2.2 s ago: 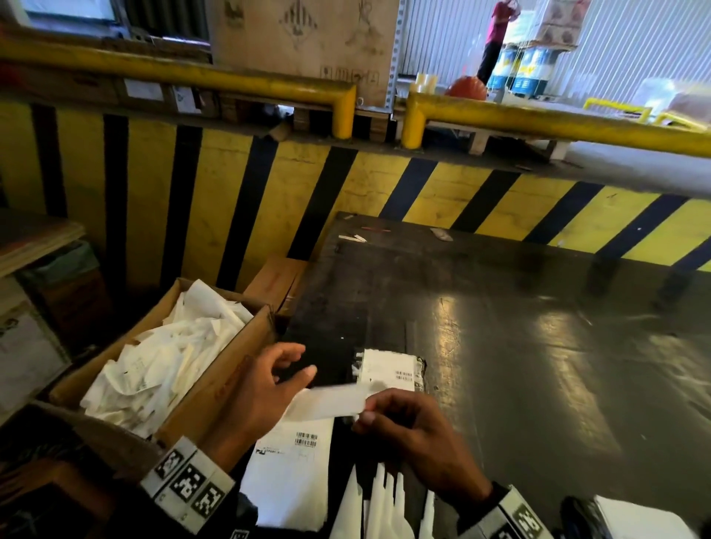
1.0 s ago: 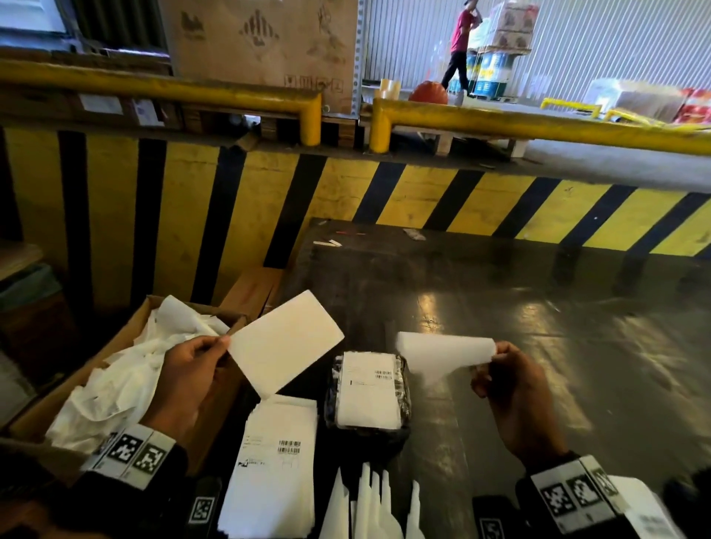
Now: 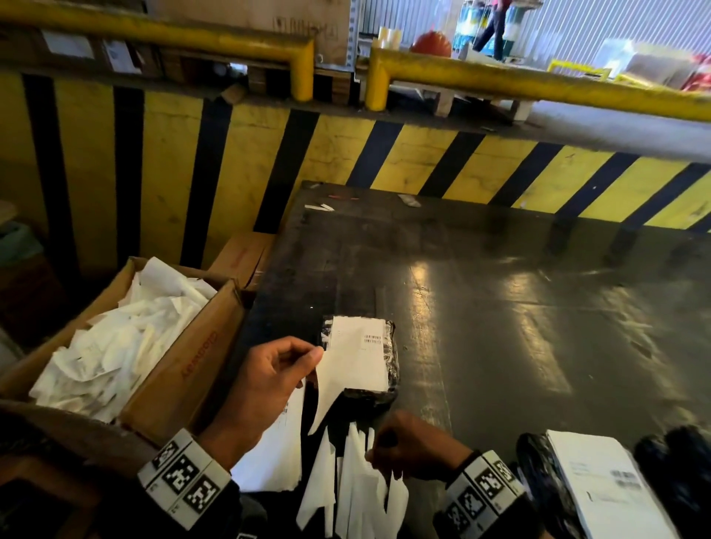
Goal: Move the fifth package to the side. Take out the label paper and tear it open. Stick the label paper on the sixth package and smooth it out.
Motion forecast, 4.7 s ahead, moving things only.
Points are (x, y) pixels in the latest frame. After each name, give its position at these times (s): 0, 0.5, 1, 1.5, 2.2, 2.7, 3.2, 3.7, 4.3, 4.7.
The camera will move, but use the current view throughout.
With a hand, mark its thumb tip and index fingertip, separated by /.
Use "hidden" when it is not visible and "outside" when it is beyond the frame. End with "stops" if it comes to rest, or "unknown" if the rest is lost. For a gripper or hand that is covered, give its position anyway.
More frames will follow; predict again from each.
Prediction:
white shipping label with barcodes: (331, 378) (346, 396) (355, 356) (364, 357) (359, 351) (357, 352) (356, 348) (356, 349) (354, 352) (352, 356)
left hand: (318, 352)/(322, 358) (358, 381)/(360, 380) (325, 345)/(325, 342) (342, 348)/(338, 351) (340, 342)/(332, 349) (340, 342)/(325, 341) (349, 363)/(332, 332) (350, 363)/(335, 331) (356, 369)/(335, 336) (340, 375)/(330, 343)
right hand: (363, 454)/(376, 471) (365, 350)/(364, 384) (374, 346)/(363, 346) (382, 357)/(384, 359) (377, 346)/(380, 352) (372, 360)/(385, 362) (358, 381)/(365, 371) (359, 330)/(367, 316) (353, 332)/(355, 330) (342, 330)/(340, 315)

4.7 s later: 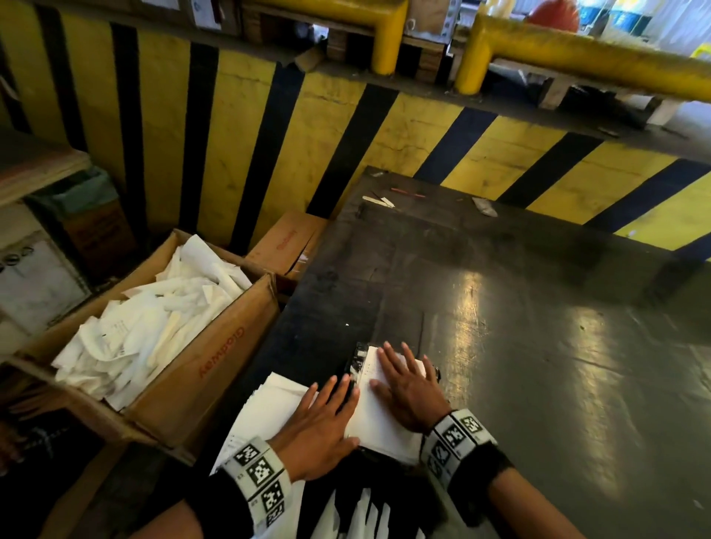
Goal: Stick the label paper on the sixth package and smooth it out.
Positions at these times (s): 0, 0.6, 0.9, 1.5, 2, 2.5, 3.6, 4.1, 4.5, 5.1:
white shipping label with barcodes: (381, 409) (385, 412) (384, 397) (387, 399) (388, 400) (385, 400) (386, 404) (386, 404) (401, 408) (422, 410)
black plastic-wrapped package: (386, 410) (386, 410) (386, 410) (386, 410) (386, 410) (386, 410) (386, 410) (386, 410) (401, 411) (421, 412)
left hand: (362, 434)/(358, 384) (360, 436)/(358, 384) (358, 436)/(357, 384) (359, 437)/(357, 384) (360, 437)/(358, 383) (366, 497)/(376, 462) (358, 412)/(361, 397) (356, 413)/(363, 366) (386, 447)/(372, 375) (400, 432)/(387, 377)
right hand: (375, 380)/(377, 347) (356, 367)/(360, 343) (383, 419)/(389, 412) (394, 457)/(400, 447) (378, 502)/(393, 467) (403, 471)/(416, 416) (402, 473)/(413, 420) (404, 471)/(413, 417) (429, 459)/(450, 409) (442, 434)/(465, 406)

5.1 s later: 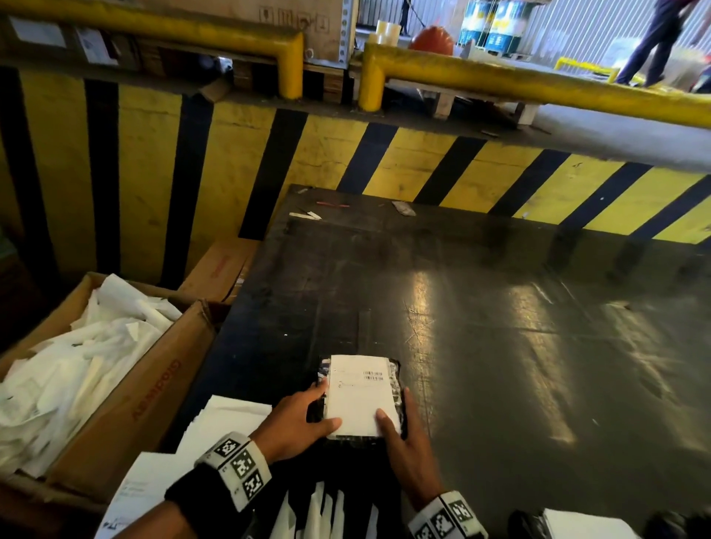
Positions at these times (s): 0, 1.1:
white shipping label with barcodes: (361, 396) (502, 445)
black plastic-wrapped package: (361, 399) (494, 451)
left hand: (341, 419)/(325, 374) (363, 457)/(355, 431)
right hand: (379, 412)/(397, 383) (557, 489)/(566, 438)

